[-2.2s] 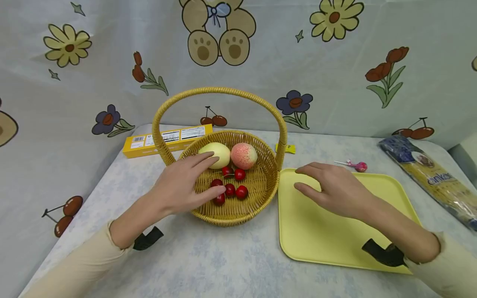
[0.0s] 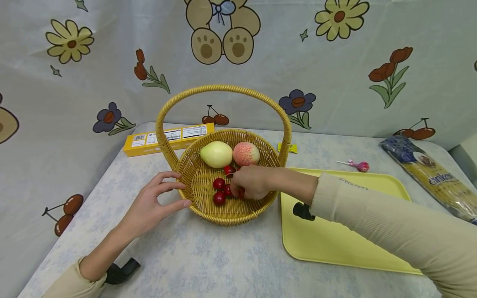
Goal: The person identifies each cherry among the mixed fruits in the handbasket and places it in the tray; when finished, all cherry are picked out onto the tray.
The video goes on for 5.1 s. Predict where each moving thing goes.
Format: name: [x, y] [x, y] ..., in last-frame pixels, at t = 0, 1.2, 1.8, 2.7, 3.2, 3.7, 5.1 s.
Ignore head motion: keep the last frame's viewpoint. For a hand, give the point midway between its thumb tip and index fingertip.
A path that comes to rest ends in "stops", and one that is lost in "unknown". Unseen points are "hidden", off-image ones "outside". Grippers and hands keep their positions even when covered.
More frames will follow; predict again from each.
red cherry: [241, 193] [246, 190] [285, 183] [316, 194] stops
right hand: [244, 197] [246, 197] [281, 190] [316, 199] [317, 196] [294, 187] [233, 185]

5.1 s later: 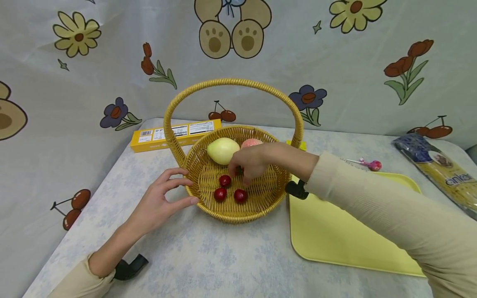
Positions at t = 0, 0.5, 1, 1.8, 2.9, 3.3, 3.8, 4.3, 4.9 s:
red cherry: hidden [241, 179] [241, 180] [256, 177] [348, 192] [345, 192] [340, 194] stops
right hand: [240, 183] [245, 187] [243, 189] [256, 185] [348, 195] [343, 195] [343, 191] [321, 189] [253, 191]

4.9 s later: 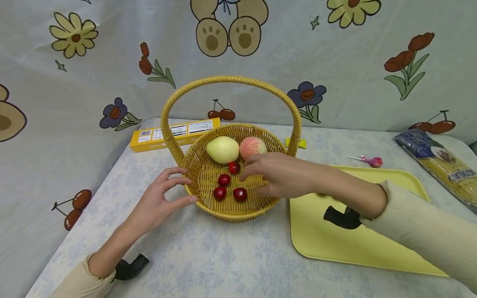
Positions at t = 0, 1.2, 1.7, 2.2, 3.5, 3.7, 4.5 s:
red cherry: [240, 195] [237, 195] [238, 195] [241, 193] [303, 185] [321, 186] [359, 190]
right hand: [252, 189] [238, 205] [238, 205] [241, 198] [300, 193] [318, 191] [358, 194]

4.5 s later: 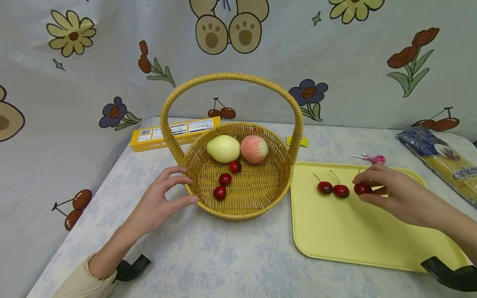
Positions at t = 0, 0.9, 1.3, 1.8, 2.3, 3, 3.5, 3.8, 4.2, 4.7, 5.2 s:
red cherry: [362, 189] [356, 194] stops
red cherry: [235, 166] [235, 166] [235, 166] [235, 166] [235, 166] [233, 167] [235, 173] [240, 178] [239, 177] [236, 173] [240, 173]
right hand: [361, 193] [359, 195] [353, 179] [274, 180] [234, 171] [234, 177] [235, 180] [239, 183] [243, 186] [238, 181] [243, 182]

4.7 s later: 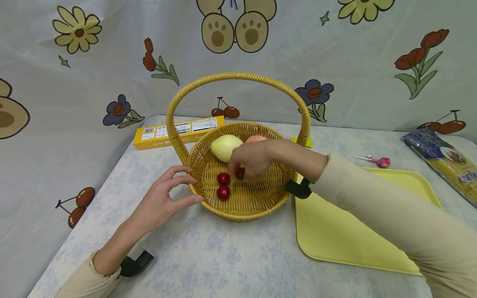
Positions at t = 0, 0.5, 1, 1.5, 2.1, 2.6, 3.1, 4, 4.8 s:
red cherry: [241, 173] [245, 173] [273, 177] [319, 186] [379, 194] [382, 200] [381, 200] hidden hidden
right hand: [243, 181] [248, 182] [272, 184] [319, 194] [378, 199] [383, 205] [383, 204] [329, 198] [247, 184]

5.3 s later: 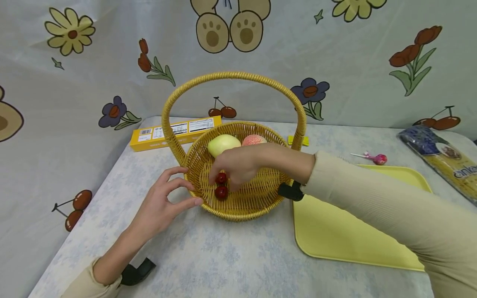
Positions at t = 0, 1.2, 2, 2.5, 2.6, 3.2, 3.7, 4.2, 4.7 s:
red cherry: [221, 193] [224, 190] [237, 179] [255, 173] [258, 174] [284, 183] [312, 190] [336, 202] [338, 203]
right hand: [225, 189] [230, 201] [238, 189] [252, 182] [257, 182] [278, 191] [307, 191] [328, 199] [333, 205]

